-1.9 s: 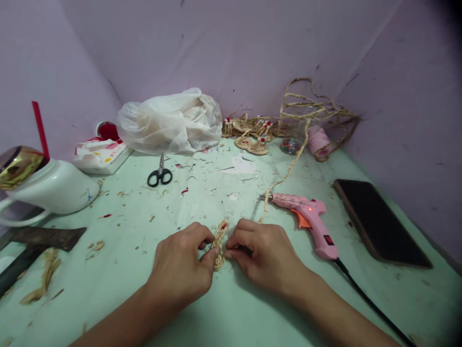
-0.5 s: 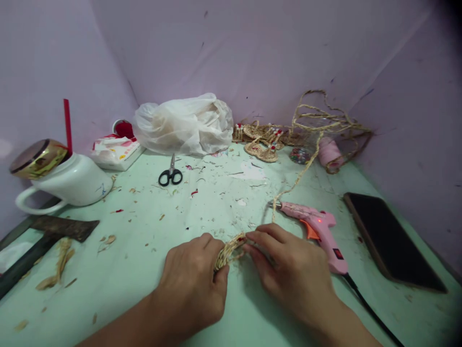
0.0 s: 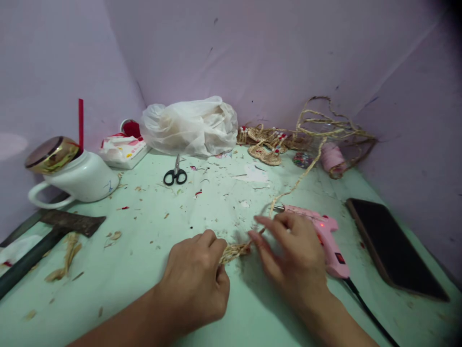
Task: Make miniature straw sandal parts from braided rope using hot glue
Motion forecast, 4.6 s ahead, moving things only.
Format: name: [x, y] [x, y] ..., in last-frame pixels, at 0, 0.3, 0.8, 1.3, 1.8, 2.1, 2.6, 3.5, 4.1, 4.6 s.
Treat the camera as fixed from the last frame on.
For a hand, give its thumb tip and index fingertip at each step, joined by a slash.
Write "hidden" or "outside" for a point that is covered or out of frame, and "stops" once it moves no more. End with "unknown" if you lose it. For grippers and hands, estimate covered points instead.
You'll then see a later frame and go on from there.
left hand: [218, 266]/[224, 258] [217, 268]/[225, 254] [225, 268]/[226, 235] [224, 254]/[230, 238] [222, 252]/[233, 260] [216, 239]/[211, 260] [154, 174]/[138, 198] [175, 203]/[176, 206] [216, 254]/[221, 253] [222, 254]/[228, 257]
right hand: [262, 229]/[260, 217] [302, 214]/[303, 205] [265, 225]/[269, 220] [246, 244]/[245, 234] [238, 254]/[227, 241] [230, 266]/[220, 242] [233, 260]/[223, 257] [272, 226]/[269, 220] [240, 250]/[231, 251] [239, 255]/[231, 254]

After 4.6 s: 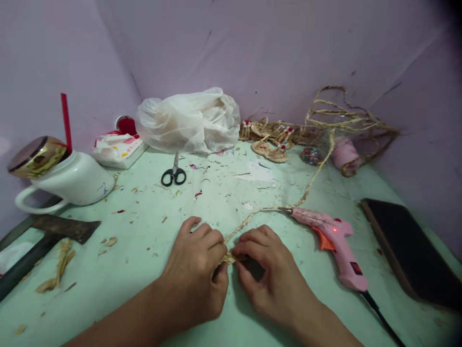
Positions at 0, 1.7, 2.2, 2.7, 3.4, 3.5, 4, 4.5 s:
braided straw rope with coiled sole: [228, 258] [222, 233] [222, 239] [224, 240] [225, 242] [224, 243] [225, 241] [228, 240]
pink hot glue gun: [331, 232] [343, 240] [304, 248] [290, 255] [284, 257] [283, 257] [284, 256] [292, 256]
left hand: [223, 264]/[230, 266] [212, 240]/[213, 235] [210, 245]/[219, 241] [212, 247]/[223, 242] [214, 249]/[225, 244] [214, 249]/[224, 244] [215, 248]/[223, 246] [214, 248]/[222, 247]
right hand: [242, 264]/[233, 264] [343, 240]/[343, 252] [307, 265]/[291, 272] [291, 276]/[277, 250] [288, 281]/[274, 252] [287, 280]/[275, 252] [287, 277]/[278, 264] [294, 278]/[285, 260]

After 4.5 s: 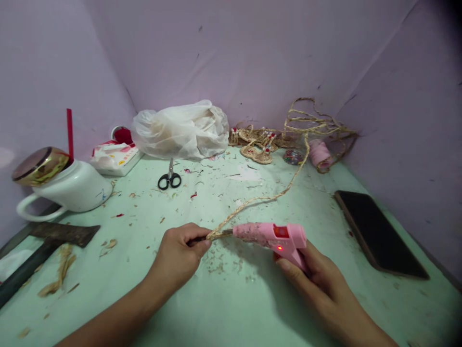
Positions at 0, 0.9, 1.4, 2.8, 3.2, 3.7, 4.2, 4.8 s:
braided straw rope with coiled sole: [222, 233] [222, 234] [223, 233] [221, 235] [215, 242] [216, 238] stops
pink hot glue gun: [276, 240] [286, 238] [293, 237] [305, 209] [308, 212] stops
left hand: [210, 240]/[217, 240] [210, 241]/[217, 240] [209, 241]/[216, 240] [208, 242]/[210, 252] [199, 251]/[196, 266] [196, 250]/[202, 230] [198, 247]/[203, 243] [196, 246]/[202, 246]
right hand: [279, 258]/[272, 246] [290, 258]/[283, 244] [295, 256]/[286, 241] [311, 218]/[312, 225] [244, 234]/[225, 207] [234, 241]/[217, 208] [233, 235]/[217, 209] [250, 226]/[233, 228]

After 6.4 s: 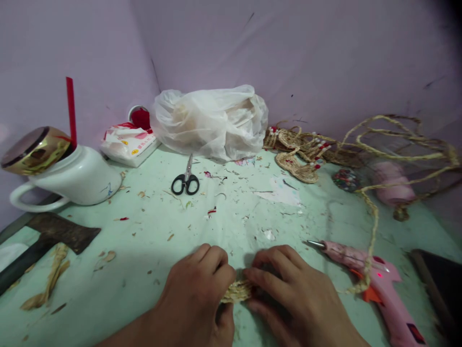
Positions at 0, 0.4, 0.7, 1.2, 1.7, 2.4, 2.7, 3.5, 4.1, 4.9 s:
left hand: [218, 300]/[230, 293] [220, 303]/[230, 298] [225, 302]/[235, 292] [229, 301]/[237, 297] [229, 302]/[236, 303] [227, 303]/[236, 295] [222, 303]/[231, 297] [226, 300]/[233, 295] stops
right hand: [254, 293]/[242, 279] [249, 299]/[238, 292] [249, 301]/[238, 288] [261, 293]/[253, 289] [267, 295]/[258, 288] [258, 306]/[248, 298] [256, 309]/[245, 296] [253, 309]/[243, 298] stops

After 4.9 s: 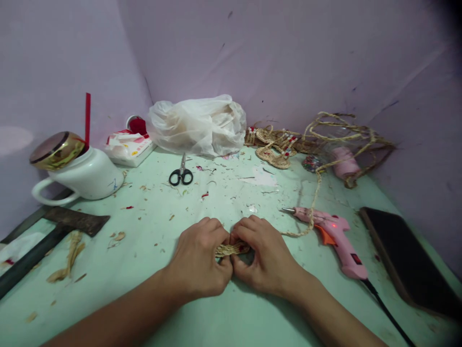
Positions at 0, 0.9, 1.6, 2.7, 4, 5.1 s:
left hand: [221, 256]/[226, 253] [221, 256]/[227, 254] [222, 257]/[227, 253] [216, 249]/[218, 238] [211, 240]/[185, 247] [224, 245]/[221, 237]
right hand: [240, 258]/[234, 251] [239, 258]/[235, 252] [239, 258]/[234, 251] [240, 257]/[233, 250] [239, 255]/[234, 249] [249, 243]/[245, 237]

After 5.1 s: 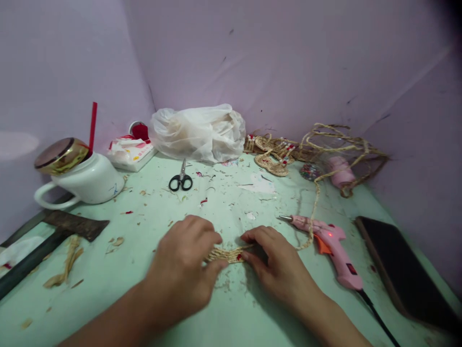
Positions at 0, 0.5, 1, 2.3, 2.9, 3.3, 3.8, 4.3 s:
braided straw rope with coiled sole: [225, 255] [235, 254] [237, 258] [211, 228] [210, 225] [211, 227] [212, 227] [215, 228]
pink hot glue gun: [326, 236] [326, 236] [326, 236] [326, 238] [331, 239] [306, 231] [296, 240] [290, 242]
left hand: [222, 252]/[219, 245] [229, 257]/[232, 260] [230, 258]/[236, 261] [210, 228]/[212, 227] [209, 227]/[213, 226] [211, 229]/[213, 228] [212, 228]/[214, 226] [214, 232]/[216, 228]
right hand: [247, 251]/[243, 244] [260, 256]/[243, 252] [259, 262]/[243, 255] [325, 246]/[349, 272] [339, 277]/[334, 272] [326, 262]/[295, 257] [306, 257]/[282, 266] [298, 258]/[280, 267]

